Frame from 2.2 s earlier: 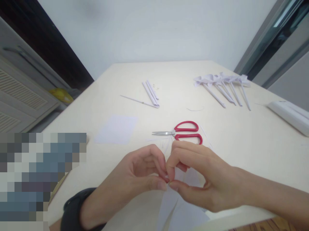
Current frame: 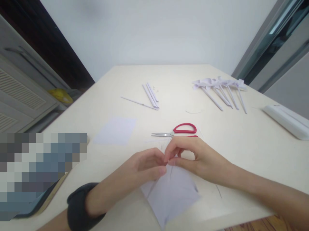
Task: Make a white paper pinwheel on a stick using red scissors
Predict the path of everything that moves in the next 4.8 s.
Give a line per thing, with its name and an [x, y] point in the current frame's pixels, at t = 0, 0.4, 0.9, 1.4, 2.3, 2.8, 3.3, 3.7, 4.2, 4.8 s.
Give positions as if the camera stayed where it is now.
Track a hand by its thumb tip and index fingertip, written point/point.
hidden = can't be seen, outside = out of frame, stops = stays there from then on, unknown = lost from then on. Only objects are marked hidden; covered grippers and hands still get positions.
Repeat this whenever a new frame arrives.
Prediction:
white paper square with diagonal slits: [171, 189] [175, 189] [176, 189] [167, 193] [170, 191] [166, 191] [163, 184] [160, 179] [163, 190] [164, 196]
left hand: [168, 164]/[167, 166] [163, 164]/[164, 166] [166, 166]/[171, 163] [164, 162]/[168, 168] [162, 161]/[165, 171] [163, 157]/[165, 166] [161, 154]/[164, 158] [159, 148]/[162, 153] [162, 160]/[165, 167] [164, 164]/[166, 171]
right hand: [171, 161]/[167, 163] [174, 156]/[170, 152] [172, 163]/[166, 166] [173, 165]/[167, 165] [172, 161]/[169, 163] [174, 158]/[160, 159] [176, 154]/[160, 152] [176, 155]/[155, 149] [169, 158]/[167, 159] [169, 162]/[172, 163]

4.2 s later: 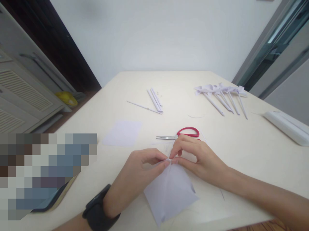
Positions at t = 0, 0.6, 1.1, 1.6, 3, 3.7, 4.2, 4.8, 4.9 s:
white paper square with diagonal slits: [169, 189] [170, 195] [171, 193] [171, 185] [182, 192] [180, 171] [173, 157] [175, 155] [172, 167]
left hand: [168, 162]/[171, 168] [170, 165]/[172, 172] [167, 166]/[170, 172] [168, 163]/[170, 167] [172, 171]/[170, 176] [165, 155]/[161, 162] [157, 149]/[159, 149] [158, 149]/[160, 151] [158, 148]/[161, 151]
right hand: [174, 160]/[173, 160] [175, 163]/[177, 164] [175, 164]/[177, 165] [176, 162]/[175, 161] [176, 171]/[173, 162] [182, 154]/[179, 149] [186, 136]/[184, 141] [189, 131]/[187, 140] [192, 127]/[188, 141]

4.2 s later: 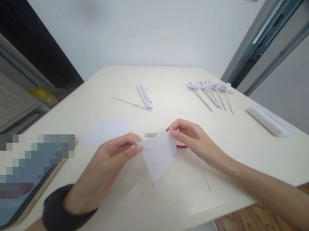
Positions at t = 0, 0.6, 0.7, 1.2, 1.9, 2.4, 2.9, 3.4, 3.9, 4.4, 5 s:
white paper square with diagonal slits: [159, 155] [161, 152] [157, 166] [142, 206] [151, 203] [145, 205] [149, 205] [147, 204] [141, 203] [152, 203] [140, 203]
left hand: [141, 148]/[143, 148] [143, 148]/[145, 149] [143, 147]/[146, 149] [154, 162]/[153, 170] [158, 164]/[159, 169] [156, 168]/[156, 172] [156, 164]/[155, 166] [157, 163]/[156, 167] [153, 166]/[155, 168] [155, 162]/[155, 167] [156, 162]/[155, 168]
right hand: [173, 133]/[170, 138] [175, 127]/[173, 137] [178, 123]/[174, 138] [161, 160]/[159, 157] [160, 175]/[163, 172] [160, 169]/[162, 168] [162, 165]/[164, 163] [158, 163]/[161, 163] [157, 162]/[159, 163] [160, 164]/[162, 165] [158, 160]/[160, 163]

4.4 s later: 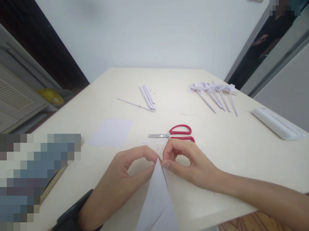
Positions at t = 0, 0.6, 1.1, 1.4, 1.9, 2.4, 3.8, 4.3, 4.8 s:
white paper square with diagonal slits: [157, 204] [145, 203] [152, 203] [168, 207] [149, 205] [152, 203] [152, 202] [148, 201] [147, 186]
left hand: [160, 163]/[159, 168] [161, 163]/[159, 168] [158, 163]/[158, 168] [157, 164]/[158, 169] [156, 163]/[157, 166] [157, 164]/[158, 167] [158, 164]/[161, 167] [152, 159]/[154, 160] [144, 149]/[147, 151]
right hand: [164, 165]/[167, 166] [163, 161]/[165, 164] [162, 164]/[166, 165] [164, 163]/[166, 165] [162, 161]/[164, 164] [163, 163]/[165, 164] [168, 169]/[168, 165] [183, 138]/[176, 134] [179, 141]/[180, 141]

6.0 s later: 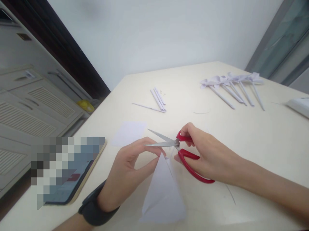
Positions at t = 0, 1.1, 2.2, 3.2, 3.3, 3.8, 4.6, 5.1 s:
white paper square with diagonal slits: [164, 194] [162, 188] stops
red-handled scissors: [181, 147] [179, 155] stops
left hand: [160, 158]/[163, 159] [159, 155]/[157, 155] [160, 155]/[160, 156] stops
right hand: [181, 155]/[184, 144] [184, 160]/[183, 149] [187, 160]/[182, 149] [188, 161]/[182, 149] [188, 161]/[182, 149] [189, 160]/[182, 149] [189, 160]/[182, 151] [189, 160]/[184, 150]

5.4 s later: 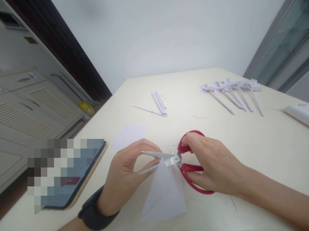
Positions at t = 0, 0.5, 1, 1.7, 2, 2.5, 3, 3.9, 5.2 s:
white paper square with diagonal slits: [165, 192] [163, 192] [171, 191] [168, 201] [169, 206] [170, 207] [167, 199] [166, 198] [164, 177]
red-handled scissors: [182, 160] [181, 159] [187, 150] [188, 158] [180, 168] [181, 167] [184, 161] [184, 162] [184, 165]
left hand: [161, 162]/[162, 161] [160, 159]/[161, 159] [162, 154]/[160, 158] [166, 168]/[162, 172] [166, 167]/[169, 172] [165, 170]/[168, 174] [165, 164]/[170, 163] [170, 172]/[170, 172] [173, 173]/[170, 177]
right hand: [191, 165]/[186, 156] [189, 163]/[185, 152] [179, 159]/[187, 150] [179, 176]/[185, 155] [176, 191]/[177, 165] [175, 185]/[177, 164] [176, 181]/[180, 159] [175, 181]/[180, 158] [182, 180]/[183, 160]

